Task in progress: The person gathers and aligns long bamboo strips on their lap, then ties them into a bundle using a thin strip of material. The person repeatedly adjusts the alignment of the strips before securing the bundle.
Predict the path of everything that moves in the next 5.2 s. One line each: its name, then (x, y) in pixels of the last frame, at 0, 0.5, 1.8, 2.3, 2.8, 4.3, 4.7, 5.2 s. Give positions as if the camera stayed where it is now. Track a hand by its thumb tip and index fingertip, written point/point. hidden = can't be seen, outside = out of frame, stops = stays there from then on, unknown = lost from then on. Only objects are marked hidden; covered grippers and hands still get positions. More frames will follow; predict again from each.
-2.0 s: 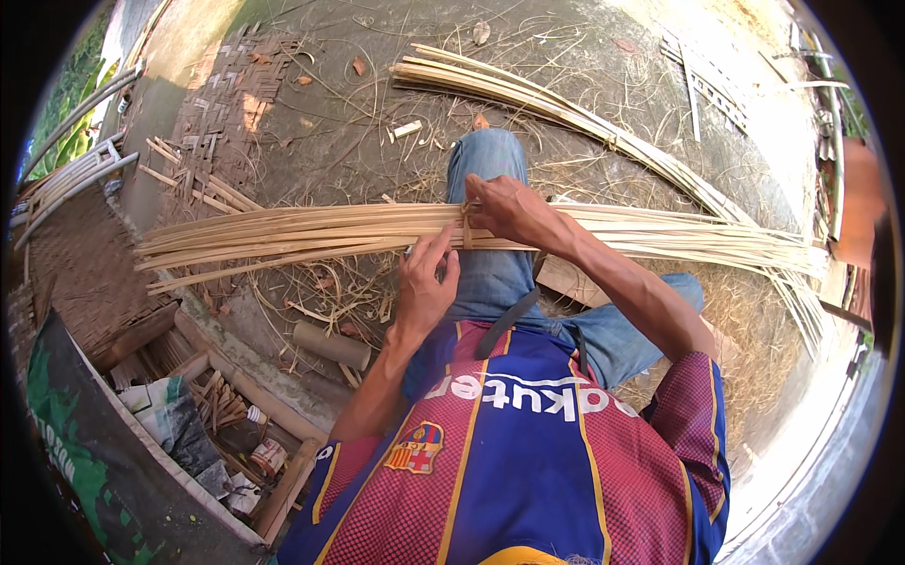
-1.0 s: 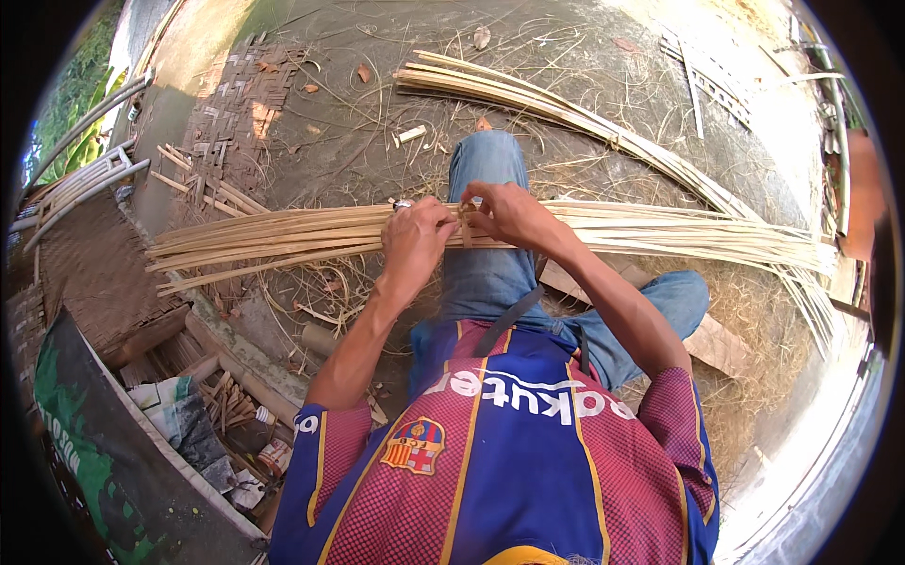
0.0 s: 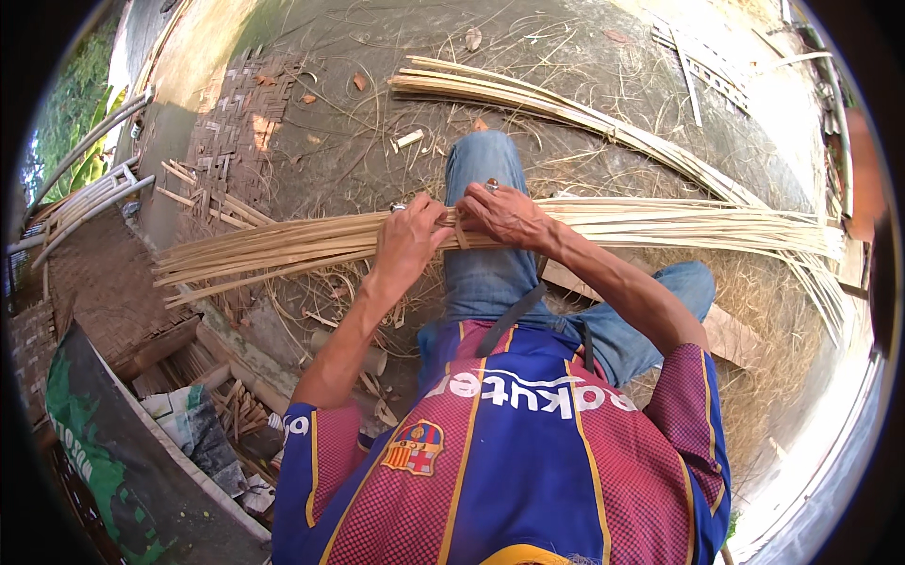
bundle of long bamboo strips: (516, 225) (518, 222) (527, 217) (532, 224) (532, 222) (490, 235) (502, 235) (513, 230)
thin bamboo tying strip: (458, 225) (457, 222) (458, 215) (457, 223) (457, 222) (318, 250) (338, 237) (355, 224)
left hand: (447, 232)/(443, 217) (447, 216)/(441, 209) (437, 191)/(431, 190) (463, 257)/(451, 204) (459, 250)/(446, 197) (439, 267)/(460, 199) (425, 260)/(436, 200) (440, 247)/(456, 192)
right hand: (467, 223)/(467, 207) (468, 223)/(461, 206) (466, 200)/(468, 194) (463, 206)/(464, 200) (461, 198)/(464, 193) (707, 238)/(697, 206) (730, 247)/(714, 218) (751, 247)/(741, 216)

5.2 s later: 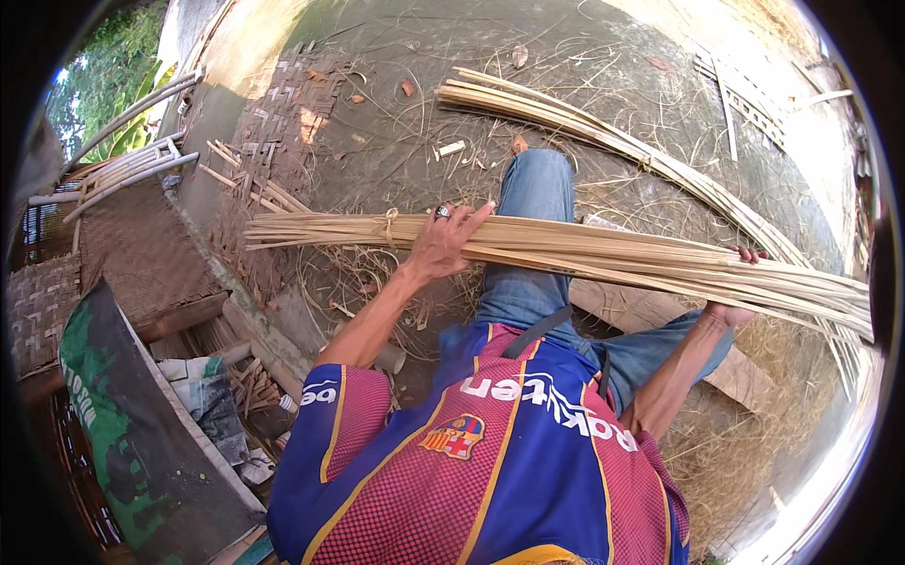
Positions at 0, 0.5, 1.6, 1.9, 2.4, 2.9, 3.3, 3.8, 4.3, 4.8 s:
bundle of long bamboo strips: (540, 247) (525, 236) (601, 242) (622, 241) (625, 241) (624, 239) (639, 244) (598, 242) (524, 237) (525, 236)
left hand: (470, 256)/(489, 205) (466, 260)/(494, 201) (338, 218)/(365, 215) (343, 211)/(365, 207) (343, 214)/(371, 203) (345, 218)/(371, 206) (344, 216)/(371, 204) (346, 221)/(369, 205) (345, 234)/(379, 214) (353, 241)/(343, 249)
right hand: (771, 285)/(764, 253) (727, 263)/(716, 232) (713, 271)/(705, 278) (713, 271)/(701, 281) (730, 252)/(720, 258) (705, 268)/(697, 272) (702, 269)/(691, 274) (707, 278)/(703, 267) (717, 270)/(711, 265) (627, 205)/(630, 201)

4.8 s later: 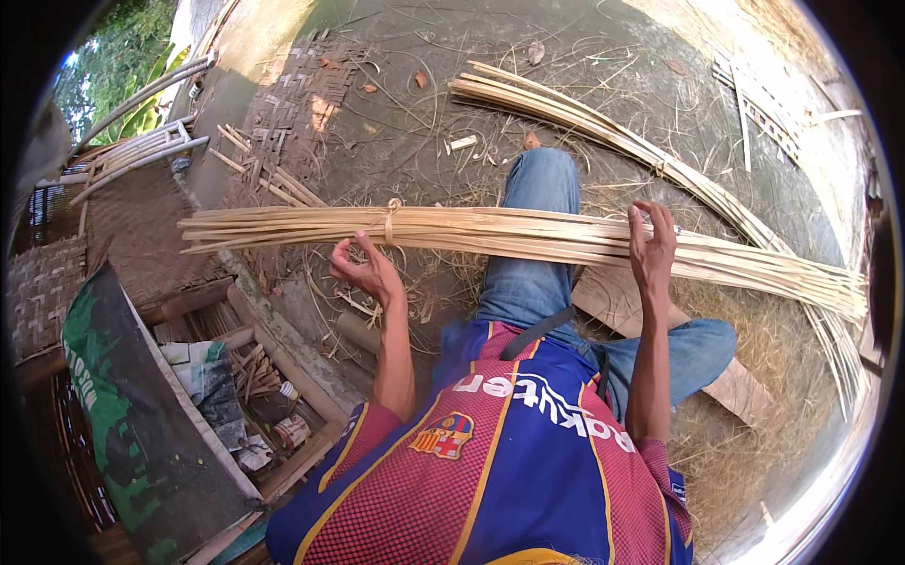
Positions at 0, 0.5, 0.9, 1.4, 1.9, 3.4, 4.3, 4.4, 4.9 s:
bundle of long bamboo strips: (533, 236) (535, 236) (538, 236) (535, 237) (539, 234) (672, 255) (642, 258) stops
thin bamboo tying strip: (390, 222) (389, 223) (391, 222) (388, 223) (389, 219) (391, 242) (274, 251) (275, 251) (289, 248)
left hand: (359, 233)/(350, 240) (371, 213)/(370, 209) (377, 200)/(374, 198) (373, 212)/(376, 201) (383, 198)/(381, 195) (441, 262)/(480, 210) (426, 262)/(451, 209) stops
right hand: (639, 211)/(642, 207) (607, 211)/(611, 221) (608, 212)/(612, 225) (608, 215)/(611, 222) (606, 213)/(609, 223) (721, 303)/(703, 254) (749, 261)/(749, 258) (748, 260)/(748, 256) (743, 251)/(748, 257)

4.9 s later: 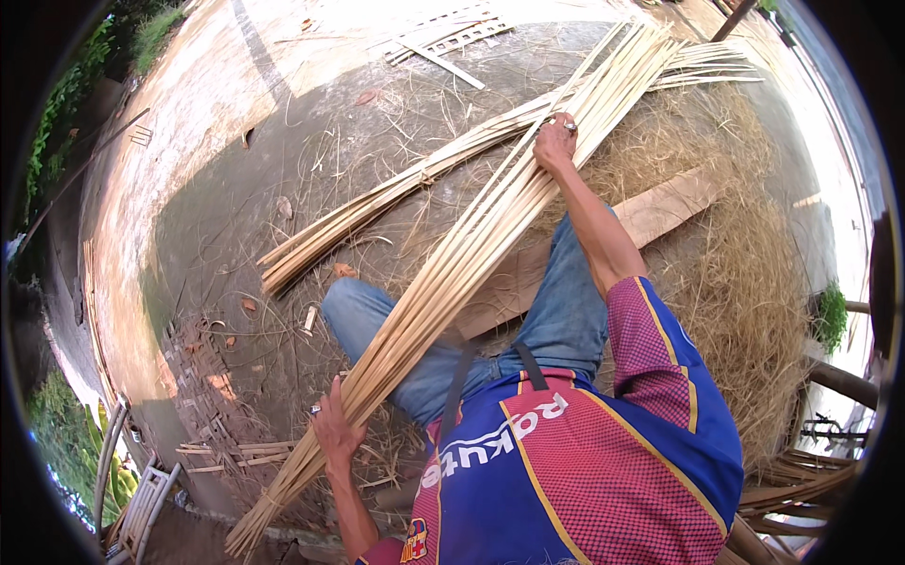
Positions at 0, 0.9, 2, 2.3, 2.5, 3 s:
bundle of long bamboo strips: (467, 251) (453, 273) (428, 305) stops
right hand: (537, 138)/(547, 135) (488, 113)/(487, 123) (396, 316)/(407, 311) (419, 287)/(430, 282) (422, 304)/(426, 297) (383, 282)/(392, 286)

